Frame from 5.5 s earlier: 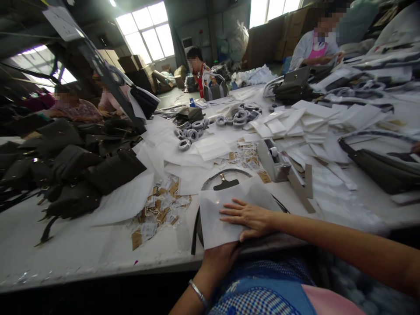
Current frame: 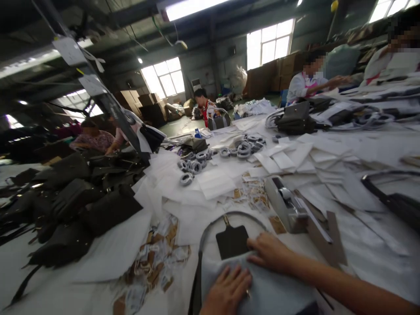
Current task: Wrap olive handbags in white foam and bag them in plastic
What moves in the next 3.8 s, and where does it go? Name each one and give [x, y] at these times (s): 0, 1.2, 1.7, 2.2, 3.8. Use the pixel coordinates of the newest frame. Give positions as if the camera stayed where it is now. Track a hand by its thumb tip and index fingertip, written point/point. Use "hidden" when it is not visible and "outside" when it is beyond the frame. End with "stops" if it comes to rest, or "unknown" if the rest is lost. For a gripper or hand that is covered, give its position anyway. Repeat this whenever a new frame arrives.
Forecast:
rectangular white foam pad: hidden hidden [263, 160] [255, 154] [252, 208]
right hand: [250, 259]/[253, 252] [258, 230]/[251, 221] [263, 166]/[270, 161] [263, 166]/[265, 152] [250, 270]/[246, 253]

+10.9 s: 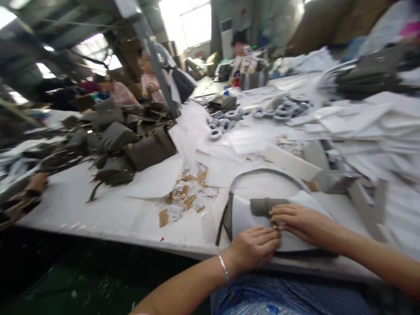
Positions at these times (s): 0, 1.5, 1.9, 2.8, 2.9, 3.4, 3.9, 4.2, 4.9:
olive handbag: [274, 222] [280, 222] stops
thin white foam sheet: [279, 227] [279, 227] [279, 227] [283, 225] [282, 225] [298, 203] stops
rectangular white foam pad: [292, 163] [292, 163] [292, 163] [292, 163] [292, 163] [292, 163] [292, 163] [287, 158] [277, 226]
white foam rod: hidden outside outside [296, 258] [296, 258] [273, 257] stops
left hand: [276, 252]/[282, 242] [271, 246]/[286, 238] [276, 251]/[288, 242] [281, 260]/[292, 245] [278, 266]/[291, 245] [272, 249]/[287, 242] [290, 258]/[301, 247] [287, 256]/[300, 246] [286, 255]/[297, 245]

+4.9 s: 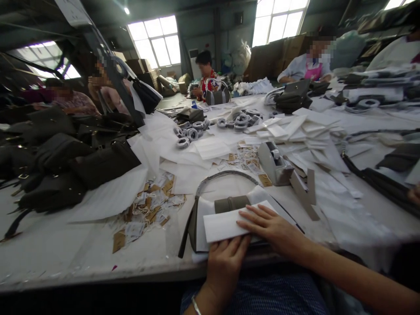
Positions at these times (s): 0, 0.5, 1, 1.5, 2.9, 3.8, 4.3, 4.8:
olive handbag: [236, 217] [236, 217] [236, 217] [236, 217] [236, 217] [228, 216] [218, 210] [233, 215]
thin white foam sheet: [253, 198] [253, 198] [253, 198] [253, 198] [253, 198] [243, 187] [229, 180] [250, 190]
rectangular white foam pad: [238, 222] [239, 222] [238, 225] [238, 224] [238, 224] [226, 216] [211, 207] [231, 214]
white foam rod: [226, 253] [226, 253] [226, 253] [226, 253] [226, 253] [231, 246] [218, 237] [238, 240]
narrow translucent foam strip: hidden hidden hidden hidden [323, 209] [277, 217] [276, 237] [272, 253]
left hand: [243, 248]/[251, 236] [240, 248]/[250, 236] [243, 248]/[252, 232] [236, 241]/[249, 228] [237, 240]/[246, 226] [238, 242]/[238, 222] [219, 231]/[216, 213] [231, 240]/[238, 225]
right hand: [263, 230]/[239, 224] [255, 242]/[238, 225] [252, 245]/[239, 226] [317, 201]/[309, 196] [327, 210]/[323, 196] [273, 225]/[264, 219] [269, 222]/[265, 204] [259, 210]/[256, 204]

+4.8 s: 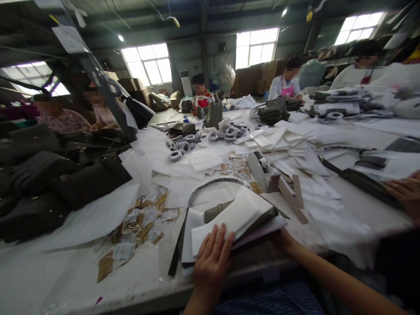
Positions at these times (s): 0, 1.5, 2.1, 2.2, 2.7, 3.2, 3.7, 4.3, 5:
white foam rod: [233, 249] [228, 244] [221, 249] [221, 249] [221, 249] [222, 248] stops
narrow translucent foam strip: [268, 261] [256, 227] [265, 243] [266, 244] [268, 247] [269, 249] [266, 251] [266, 247] [269, 261]
left hand: [227, 250]/[232, 233] [226, 242]/[234, 228] [245, 244]/[240, 228] [243, 240]/[240, 225] [240, 235]/[247, 218] [256, 233]/[247, 220] [254, 234]/[248, 219] stops
right hand: [252, 217]/[249, 211] [250, 206]/[243, 205] [261, 230]/[245, 224] [261, 231]/[247, 226] [270, 241]/[259, 238] [268, 242]/[258, 241] [281, 269]/[269, 247] [278, 254]/[266, 253] [286, 274]/[275, 276]

